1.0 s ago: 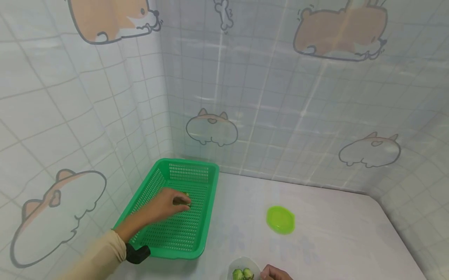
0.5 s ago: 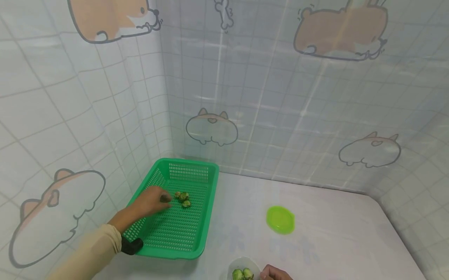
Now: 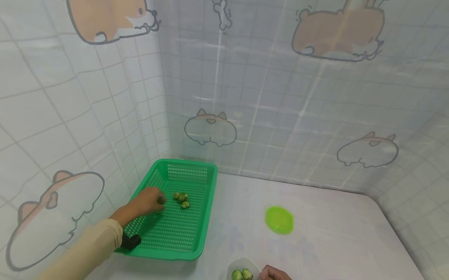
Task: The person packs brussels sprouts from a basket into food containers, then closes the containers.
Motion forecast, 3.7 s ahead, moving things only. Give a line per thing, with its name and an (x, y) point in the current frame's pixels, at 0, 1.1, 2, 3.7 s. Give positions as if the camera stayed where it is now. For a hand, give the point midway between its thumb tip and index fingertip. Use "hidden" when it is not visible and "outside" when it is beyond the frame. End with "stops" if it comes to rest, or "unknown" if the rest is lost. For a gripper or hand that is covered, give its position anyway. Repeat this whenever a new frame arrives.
small green brussels sprout: hidden hidden (174, 205) (204, 219)
left hand: (158, 209) (153, 211) (169, 206) (199, 221)

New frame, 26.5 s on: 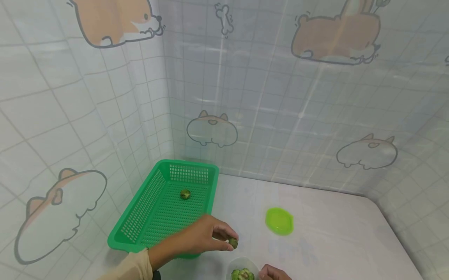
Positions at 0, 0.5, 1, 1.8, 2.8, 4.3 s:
small dark green brussels sprout: (233, 243) (239, 263) (236, 269) (234, 272) stops
left hand: (229, 248) (236, 269) (233, 275) (234, 276) (222, 244) (189, 195)

